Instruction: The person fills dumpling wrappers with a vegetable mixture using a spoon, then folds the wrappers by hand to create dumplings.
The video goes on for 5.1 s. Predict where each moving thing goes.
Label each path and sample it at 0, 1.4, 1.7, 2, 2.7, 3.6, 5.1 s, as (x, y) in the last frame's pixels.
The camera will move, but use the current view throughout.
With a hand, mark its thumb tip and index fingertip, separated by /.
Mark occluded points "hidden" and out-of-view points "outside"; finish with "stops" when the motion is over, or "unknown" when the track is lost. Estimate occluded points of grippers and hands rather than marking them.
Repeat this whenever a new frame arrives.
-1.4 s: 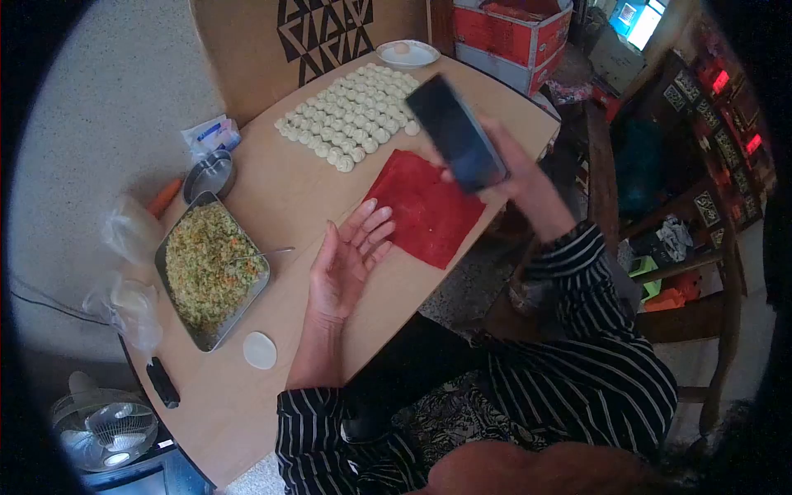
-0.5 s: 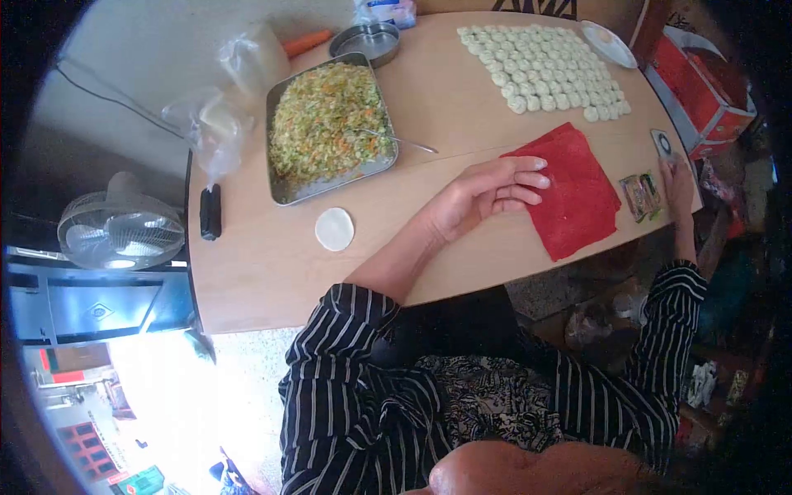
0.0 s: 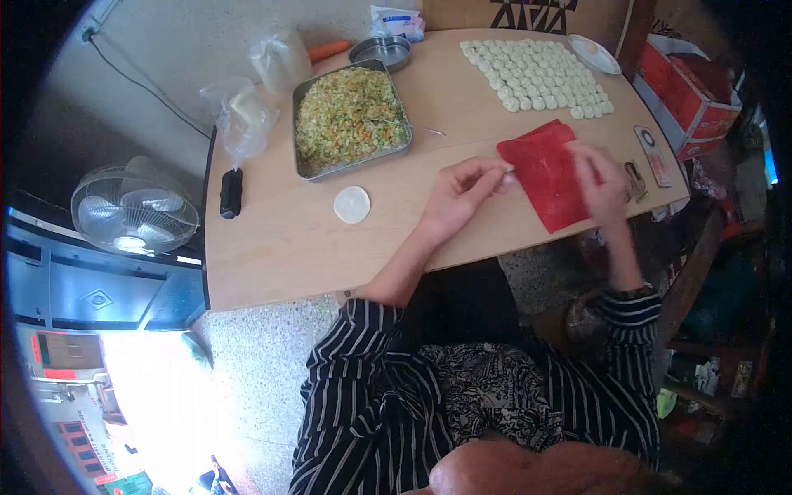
round white dumpling wrapper: (351, 204) (387, 213) (389, 209) (395, 213) (403, 215) (405, 212) (405, 219)
left hand: (499, 173)/(508, 169) (376, 207)/(367, 189) (374, 212)/(365, 193) (391, 227)/(384, 215) (391, 229)/(384, 214) (388, 229)/(381, 218) (397, 235)/(388, 222)
right hand: (579, 159)/(575, 146) (400, 218)/(404, 213) (396, 203)/(397, 200) (407, 212)/(405, 211) (414, 207)/(413, 205) (415, 205)/(415, 201) (414, 211)/(411, 212)

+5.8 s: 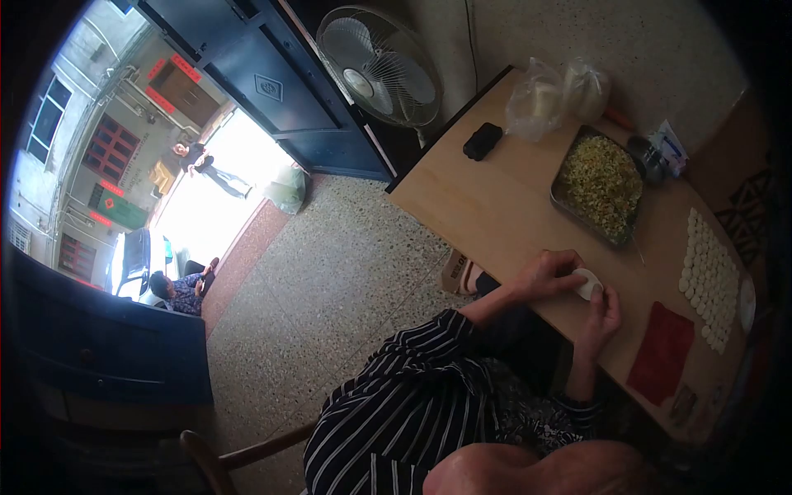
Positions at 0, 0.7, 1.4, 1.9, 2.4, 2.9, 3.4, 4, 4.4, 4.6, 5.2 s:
round white dumpling wrapper: (587, 283) (587, 286) (583, 275) (583, 282) (583, 284) (587, 287) (583, 278) (565, 259) (557, 257) (558, 260) (560, 265)
metal spoon: (636, 244) (636, 244) (636, 244) (636, 244) (636, 244) (636, 244) (636, 244) (633, 234) (625, 189) (609, 187) (610, 195)
left hand: (579, 279)/(578, 271) (577, 281)/(577, 271) (577, 272)/(576, 267) (577, 274)/(582, 268) (578, 274)/(579, 269) (579, 275)/(578, 270) (581, 279)/(582, 273) (565, 254)/(570, 246) (556, 249)/(562, 246) (557, 252)/(563, 250) (559, 256)/(566, 256)
right hand: (599, 287)/(596, 285) (601, 287)/(600, 283) (642, 301)/(651, 288) (600, 283)/(602, 278) (599, 283)/(596, 281) (599, 288)/(601, 283) (594, 283)/(593, 280) (635, 245)/(640, 236) (625, 200)/(626, 189) (612, 196)/(610, 186) (616, 201)/(612, 194)

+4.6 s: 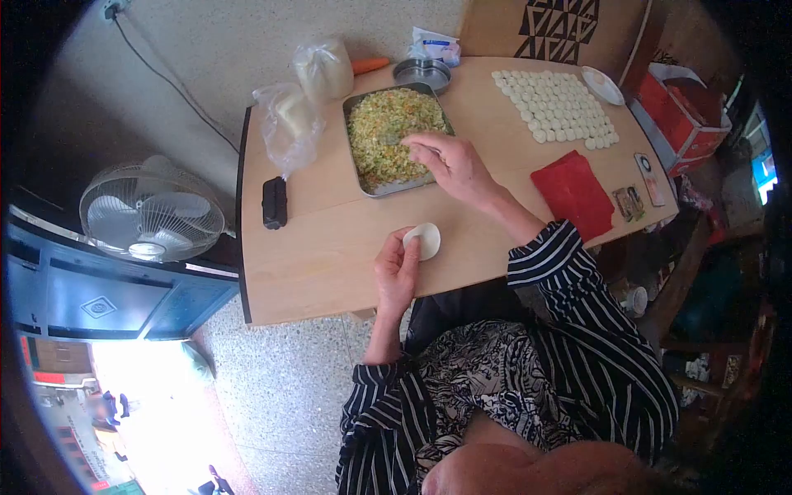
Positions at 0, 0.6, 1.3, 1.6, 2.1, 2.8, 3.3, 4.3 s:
round white dumpling wrapper: (422, 241) (427, 243) (405, 231) stops
metal spoon: (408, 141) (416, 146) (399, 161) (418, 160) (440, 151) (427, 170) (403, 175) (432, 178)
left hand: (415, 240)/(418, 231) (420, 240)/(425, 232) (394, 289)/(392, 260) (459, 386)/(463, 394) (441, 410)/outside (551, 335)/(576, 298) (531, 316)/(561, 284) (361, 247)/(362, 238)
right hand: (418, 149)/(409, 140) (425, 148)/(417, 144) (411, 164)/(401, 160) (431, 162)/(420, 157) (452, 153)/(442, 147) (440, 169)/(431, 165) (416, 178)/(407, 169) (448, 177)/(440, 171)

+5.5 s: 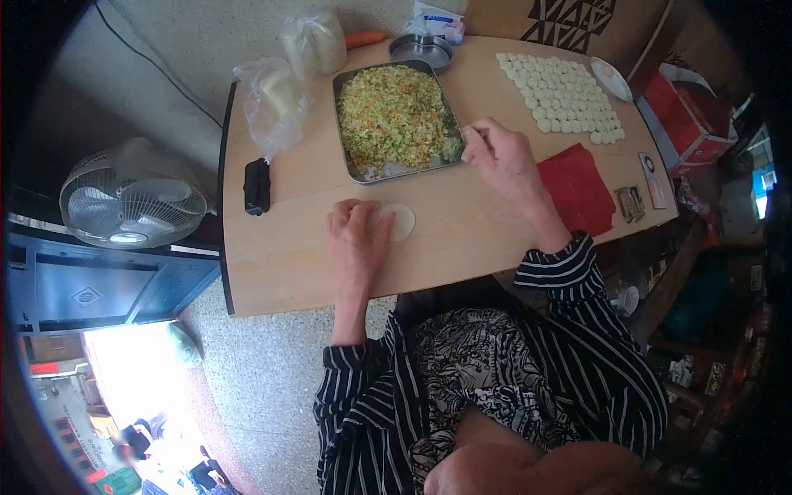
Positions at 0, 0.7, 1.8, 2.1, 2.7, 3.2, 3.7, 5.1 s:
round white dumpling wrapper: (395, 222) (396, 216) (404, 178) (407, 169) (394, 180) (375, 185) (386, 169) (407, 157)
metal spoon: (463, 140) (449, 140) (460, 157) (444, 181) (467, 144) (442, 146) (459, 134) (459, 150)
left hand: (381, 219)/(372, 208) (387, 220)/(382, 213) (387, 178)/(401, 167) (391, 171)/(404, 160) (377, 184)/(388, 167) (359, 191)/(370, 175) (371, 173)/(382, 157) (392, 159)/(401, 140)
right hand: (471, 133)/(470, 135) (465, 130)/(454, 136) (489, 154)/(472, 152) (471, 209)/(459, 194) (480, 140)/(473, 141) (457, 133)/(446, 143) (493, 126)/(473, 129) (485, 153)/(471, 145)

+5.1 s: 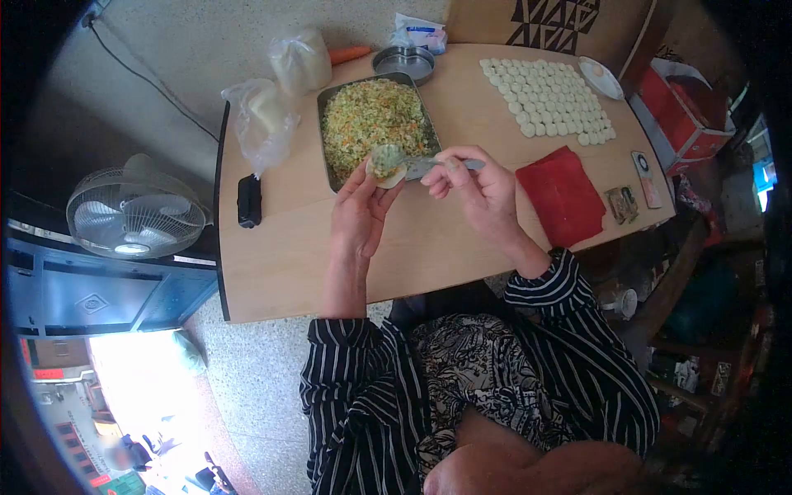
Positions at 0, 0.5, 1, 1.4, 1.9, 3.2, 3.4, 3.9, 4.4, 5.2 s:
round white dumpling wrapper: (386, 170) (376, 166) (380, 168) (382, 173) (385, 180) (385, 218) (377, 224) (378, 244) (395, 237) (408, 238)
metal spoon: (426, 162) (424, 170) (432, 167) (423, 179) (425, 185) (419, 234) (444, 183) (440, 157) stops
right hand: (452, 163)/(440, 156) (450, 189)/(442, 173) (449, 183)/(441, 166) (446, 193)/(435, 178) (449, 210)/(437, 195) (450, 262)/(440, 244) (478, 204)/(463, 186) (465, 193)/(455, 190) (555, 340)/(541, 348) (435, 225)/(431, 220)

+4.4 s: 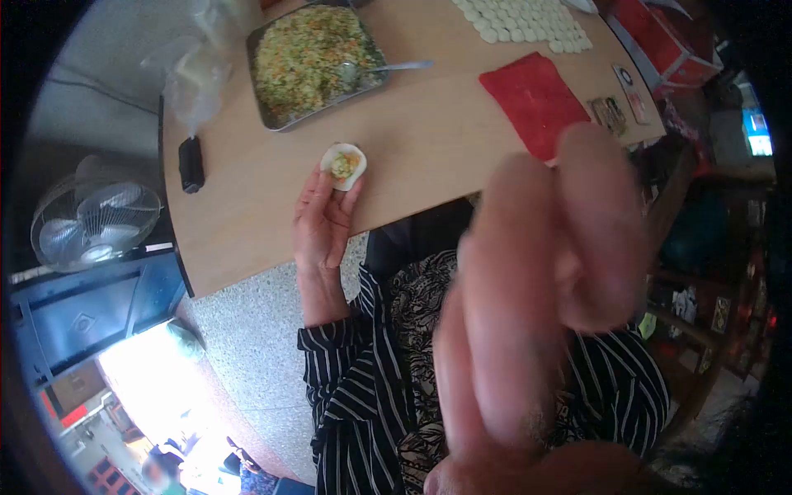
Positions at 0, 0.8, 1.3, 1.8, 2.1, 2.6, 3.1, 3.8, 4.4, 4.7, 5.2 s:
round white dumpling wrapper: (343, 166) (356, 163) (371, 169) (377, 173) (382, 177) (380, 177) (381, 185) (383, 181) (379, 166) stops
left hand: (321, 174)/(336, 153) (334, 164)/(347, 146) (353, 165)/(368, 151) (365, 165)/(378, 158) (374, 170)/(380, 163) (369, 169)/(379, 169) (373, 178)/(375, 174) (373, 173)/(377, 170) (372, 162)/(382, 153) (380, 170)/(380, 158) (375, 165)/(381, 153)
right hand: (583, 285)/(551, 310) (384, 142)/(381, 138) (387, 154)/(384, 150) (390, 160)/(387, 157) (393, 164)/(387, 159) (392, 166)/(389, 162) (388, 173)/(384, 165) (393, 173)/(387, 164) (392, 157)/(390, 151) stops

